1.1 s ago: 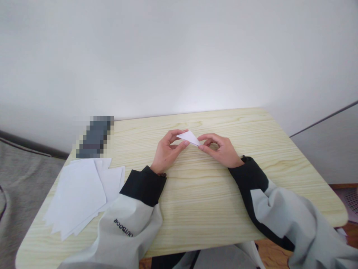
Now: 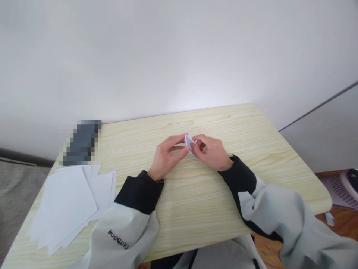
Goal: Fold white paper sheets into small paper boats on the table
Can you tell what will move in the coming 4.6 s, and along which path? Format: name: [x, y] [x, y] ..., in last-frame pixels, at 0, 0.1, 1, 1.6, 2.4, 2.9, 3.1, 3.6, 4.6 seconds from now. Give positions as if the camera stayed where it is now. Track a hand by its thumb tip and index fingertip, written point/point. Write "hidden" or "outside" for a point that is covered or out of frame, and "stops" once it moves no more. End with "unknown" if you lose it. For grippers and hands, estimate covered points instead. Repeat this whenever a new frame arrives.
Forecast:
folded white paper: [190, 144] [190, 146] [187, 149] [186, 145] [187, 149] [186, 153] [185, 154] [185, 146] [185, 145]
left hand: [190, 149]/[189, 136] [188, 148]/[187, 134] [184, 147]/[188, 139] [181, 144]/[184, 136] [186, 145]/[186, 139] [187, 144]/[186, 143] [186, 143]/[185, 145] [191, 150]/[189, 148] [192, 154]/[188, 147]
right hand: [193, 146]/[190, 143] [192, 145]/[191, 144] [193, 146]/[191, 144] [195, 147]/[189, 145] [192, 147]/[190, 146] [191, 149]/[191, 150] [190, 151]/[189, 152] [192, 145]/[191, 144] [192, 144]/[193, 143]

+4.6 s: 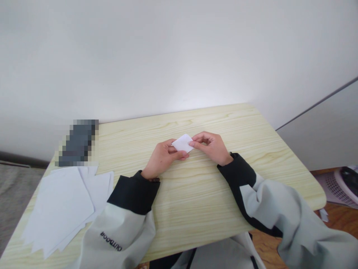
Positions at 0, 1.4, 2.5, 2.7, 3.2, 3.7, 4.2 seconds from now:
folded white paper: [183, 144] [184, 145] [187, 150] stops
left hand: [190, 153]/[186, 146] [183, 142]/[186, 145] [183, 154]/[186, 151] [181, 152]/[184, 149] [181, 148]/[181, 150] stops
right hand: [190, 144]/[191, 142] [190, 144]/[188, 141] [192, 151]/[190, 152] [191, 149]/[190, 151] [190, 145]/[194, 148] stops

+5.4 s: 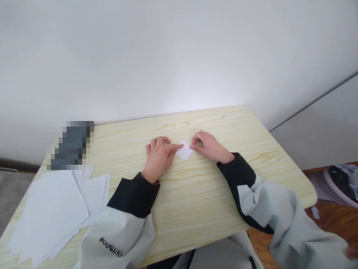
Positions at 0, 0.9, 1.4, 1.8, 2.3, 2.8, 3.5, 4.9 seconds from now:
left hand: [177, 150]/[182, 146] [180, 148]/[180, 145] [181, 147]/[177, 138] [185, 149]/[184, 149] [183, 146]/[183, 148] [182, 145]/[184, 149] [182, 148]/[181, 158] [184, 148]/[181, 154]
right hand: [191, 146]/[193, 145] [188, 147]/[190, 144] [186, 148]/[188, 150] [186, 149]/[188, 153] [188, 148]/[192, 154] [192, 144]/[196, 152] [190, 146]/[197, 154] [191, 144]/[193, 151]

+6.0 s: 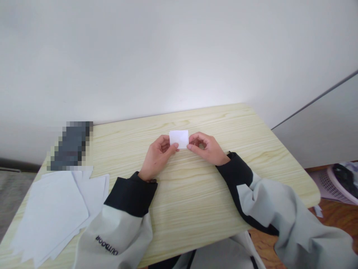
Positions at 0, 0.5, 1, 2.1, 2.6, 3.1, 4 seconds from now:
folded white paper: [179, 139] [183, 143] [181, 146] [172, 146] [172, 146] [173, 146] [170, 144]
left hand: [180, 145]/[177, 142] [179, 145]/[179, 144] [174, 149]/[178, 148] [167, 149]/[167, 150] [166, 147]/[165, 149] [167, 147]/[169, 146] [169, 147]/[166, 144]
right hand: [188, 147]/[189, 143] [188, 146]/[188, 144] [190, 146]/[185, 147] [177, 146]/[178, 149] [177, 145]/[182, 148] [177, 144]/[180, 141] [175, 146]/[176, 147]

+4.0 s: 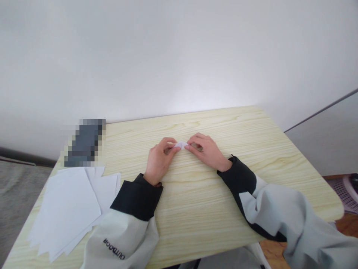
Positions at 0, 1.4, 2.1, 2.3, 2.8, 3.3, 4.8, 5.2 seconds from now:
left hand: [180, 148]/[177, 144] [181, 148]/[181, 147] [186, 153]/[184, 151] [184, 152]/[182, 155] [182, 147]/[181, 146] [182, 148]/[181, 146] [185, 151]/[182, 151] [182, 145]/[181, 141]

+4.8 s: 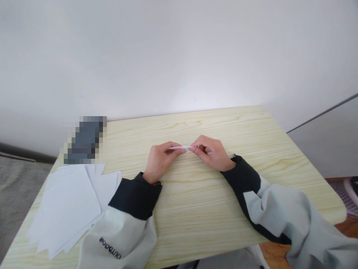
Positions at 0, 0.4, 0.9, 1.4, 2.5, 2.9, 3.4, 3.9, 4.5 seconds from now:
left hand: [186, 150]/[183, 150] [184, 144]/[182, 140] [186, 149]/[185, 136] [187, 151]/[185, 136] [185, 151]/[186, 139] [185, 151]/[187, 139] [184, 149]/[185, 139] [184, 148]/[184, 138] [179, 147]/[180, 139]
right hand: [191, 149]/[192, 152] [192, 149]/[193, 149] [188, 155]/[190, 150] [189, 155]/[190, 150] [190, 152]/[189, 144] [192, 149]/[191, 148] [191, 147]/[191, 147] [189, 149]/[188, 149] [187, 148]/[186, 148]

